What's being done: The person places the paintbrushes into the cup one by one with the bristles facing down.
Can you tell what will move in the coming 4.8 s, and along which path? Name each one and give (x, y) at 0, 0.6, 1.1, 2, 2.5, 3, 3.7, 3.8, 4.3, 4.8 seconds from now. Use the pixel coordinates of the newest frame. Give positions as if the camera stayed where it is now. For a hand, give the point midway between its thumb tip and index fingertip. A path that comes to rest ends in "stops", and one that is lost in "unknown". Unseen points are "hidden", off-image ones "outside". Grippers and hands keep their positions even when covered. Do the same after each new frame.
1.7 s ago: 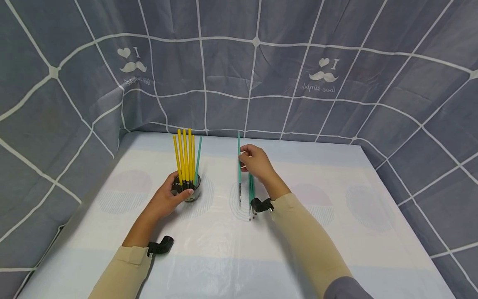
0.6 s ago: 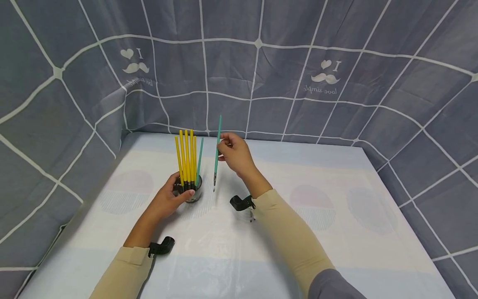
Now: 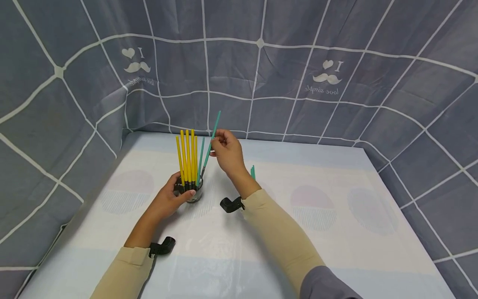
thin teal paintbrush: (211, 146) (202, 160) stops
right hand: (210, 137) (201, 151) (199, 159) (231, 158) (249, 165) (255, 171) (253, 179) stops

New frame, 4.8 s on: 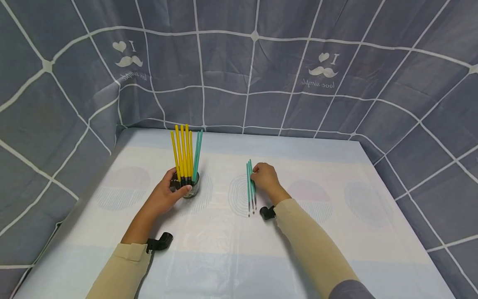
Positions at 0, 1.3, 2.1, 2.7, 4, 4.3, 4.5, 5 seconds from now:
thin teal paintbrush: (253, 184) (256, 181) (237, 169) (216, 152) (199, 158) stops
right hand: (251, 174) (251, 171) (234, 156) (216, 140) (199, 148) (198, 154) (201, 156) (226, 162)

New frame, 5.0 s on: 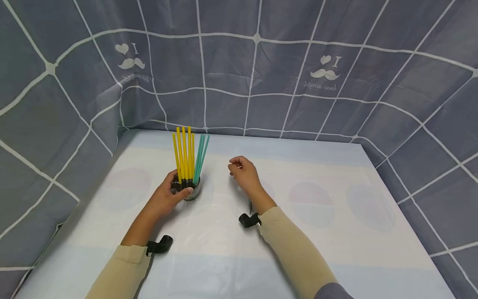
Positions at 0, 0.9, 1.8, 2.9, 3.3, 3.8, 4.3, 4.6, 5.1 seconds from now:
thin teal paintbrush: (251, 190) (251, 190) (252, 190) (255, 187) (255, 187) (254, 184) (246, 178) (238, 172) (225, 158)
right hand: (227, 163) (247, 177) (250, 177) (250, 177) (250, 177) (248, 174) (242, 166) (235, 158) (225, 146)

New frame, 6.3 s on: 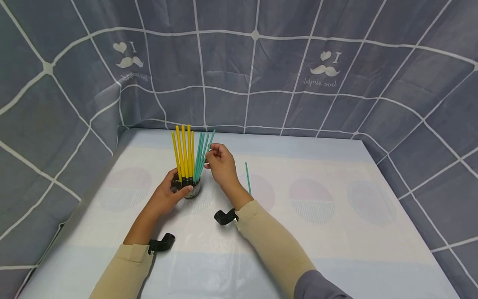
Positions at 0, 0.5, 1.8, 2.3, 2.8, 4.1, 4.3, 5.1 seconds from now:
thin teal paintbrush: (249, 188) (249, 188) (248, 191) (251, 188) (252, 187) (229, 172) (227, 170) (214, 152)
right hand: (204, 150) (199, 163) (243, 174) (245, 175) (247, 175) (228, 153) (226, 150) (217, 136)

